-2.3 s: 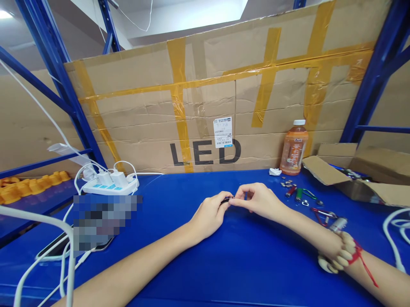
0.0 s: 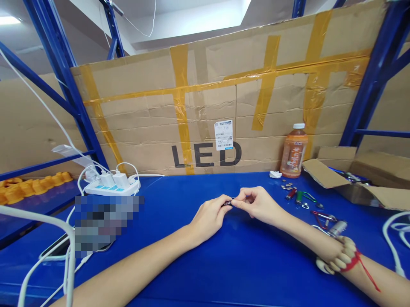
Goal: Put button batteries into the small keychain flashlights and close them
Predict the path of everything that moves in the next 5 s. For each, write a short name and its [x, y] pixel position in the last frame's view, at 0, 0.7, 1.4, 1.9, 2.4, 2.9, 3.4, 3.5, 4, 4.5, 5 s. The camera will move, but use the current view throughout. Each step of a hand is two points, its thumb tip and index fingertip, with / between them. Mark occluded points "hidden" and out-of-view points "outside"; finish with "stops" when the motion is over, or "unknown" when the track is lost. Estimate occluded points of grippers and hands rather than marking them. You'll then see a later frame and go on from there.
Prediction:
left hand: [230, 206]/[236, 205] [229, 199]/[231, 200] [231, 200]/[233, 201] [230, 200]/[233, 201] [231, 201]/[234, 201] [235, 205]/[235, 205] [235, 205]/[238, 205] [235, 205]/[239, 205] [235, 210]/[233, 206] [229, 202]/[230, 199] [228, 199]/[233, 203]
right hand: [230, 201]/[239, 207] [241, 189]/[247, 192] [311, 193]/[312, 192] [307, 201]/[310, 200] [301, 190]/[300, 188] [242, 198]/[239, 192] [237, 196]/[231, 193] [236, 195]/[231, 192] [230, 199]/[227, 195] [230, 195]/[228, 195] [232, 197]/[232, 197]

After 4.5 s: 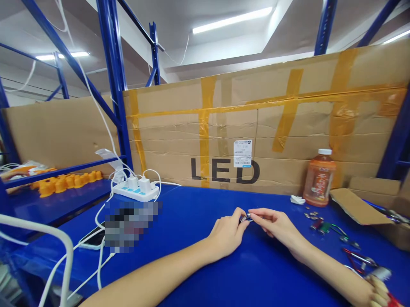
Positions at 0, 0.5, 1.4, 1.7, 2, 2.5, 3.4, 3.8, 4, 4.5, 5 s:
black keychain flashlight: [245, 218] [246, 218] [248, 220] [245, 227] [241, 221] [244, 228] [248, 229] hidden hidden hidden hidden
red flashlight body: [316, 224] [316, 224] [316, 224] [316, 224] [316, 224] [298, 222] [262, 217] [253, 227] [249, 225] [245, 221] [250, 228]
left hand: [248, 222]/[248, 219] [247, 219]/[251, 224] [250, 221]/[258, 226] [250, 227]/[253, 233] [248, 223]/[249, 227] [249, 229]/[250, 230] [259, 234]/[256, 217] [259, 234]/[253, 225] [254, 229]/[252, 231] [250, 224]/[250, 222] [258, 229]/[252, 235]
right hand: [249, 215]/[246, 214] [251, 217]/[250, 217] [253, 223]/[253, 224] [252, 232]/[258, 234] [245, 219]/[258, 229] [298, 211]/[308, 214] [263, 207]/[255, 206] [252, 215]/[248, 210] [248, 217]/[245, 211] [309, 221]/[307, 218] [308, 219]/[303, 219]

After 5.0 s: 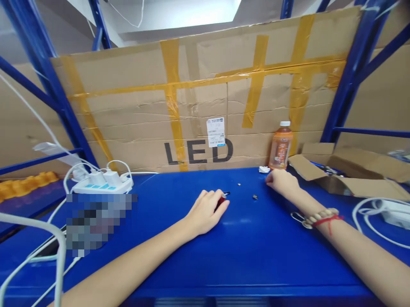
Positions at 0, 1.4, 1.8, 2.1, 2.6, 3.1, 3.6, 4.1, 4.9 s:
silver button battery: hidden [246, 191] [222, 192] hidden hidden hidden hidden hidden hidden
right hand: [270, 183]/[266, 184] [247, 190]/[248, 191] [223, 190]/[224, 191] [222, 192]/[222, 194] [222, 201]/[221, 201] [239, 170]/[236, 174] [279, 172]/[271, 169] [266, 183]/[266, 182] [264, 187]/[258, 183]

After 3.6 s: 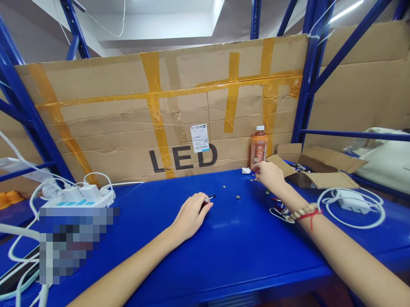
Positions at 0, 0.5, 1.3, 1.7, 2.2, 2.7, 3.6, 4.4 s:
silver button battery: hidden hidden [242, 187] [239, 188] [207, 200] hidden hidden hidden
right hand: [259, 173]/[252, 170] [248, 184]/[248, 183] [246, 187]/[241, 184] [243, 187]/[238, 184] [207, 200]/[205, 196] [216, 183]/[213, 183] [252, 183]/[250, 183] [239, 189]/[232, 186]

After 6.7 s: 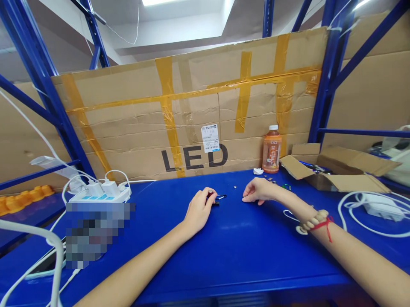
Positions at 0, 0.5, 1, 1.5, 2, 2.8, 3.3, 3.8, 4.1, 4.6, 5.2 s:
red carabiner with end cap: [294, 202] [294, 202] [282, 192] [272, 183] [264, 175] [216, 201] [215, 196] [216, 201] [216, 204] [220, 203] [221, 202]
small round metal flashlight part: [244, 200] [228, 189] [264, 190] [271, 193] hidden hidden hidden hidden hidden hidden hidden
left hand: [216, 193]/[217, 198] [211, 190]/[215, 201] [218, 195]/[219, 204] [219, 195]/[219, 204] [216, 193]/[217, 204] [219, 193]/[211, 198] [211, 191]/[207, 197] [211, 192]/[208, 195] [212, 196]/[211, 196] stops
right hand: [242, 203]/[245, 199] [224, 191]/[230, 188] [269, 192]/[265, 190] unknown

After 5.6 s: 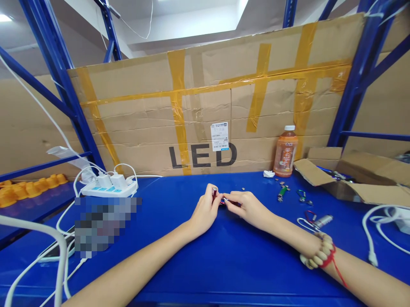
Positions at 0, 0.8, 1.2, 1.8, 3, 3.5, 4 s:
red carabiner with end cap: [231, 202] [233, 186] [258, 198] [258, 198] [258, 198] [258, 198] hidden
left hand: [221, 194]/[218, 197] [233, 205]/[219, 199] stops
right hand: [225, 200]/[225, 208] [233, 188]/[227, 189] [248, 182]/[243, 182] [134, 230]/[117, 219] [130, 222]/[109, 213] [130, 215]/[108, 214] [160, 201]/[146, 190]

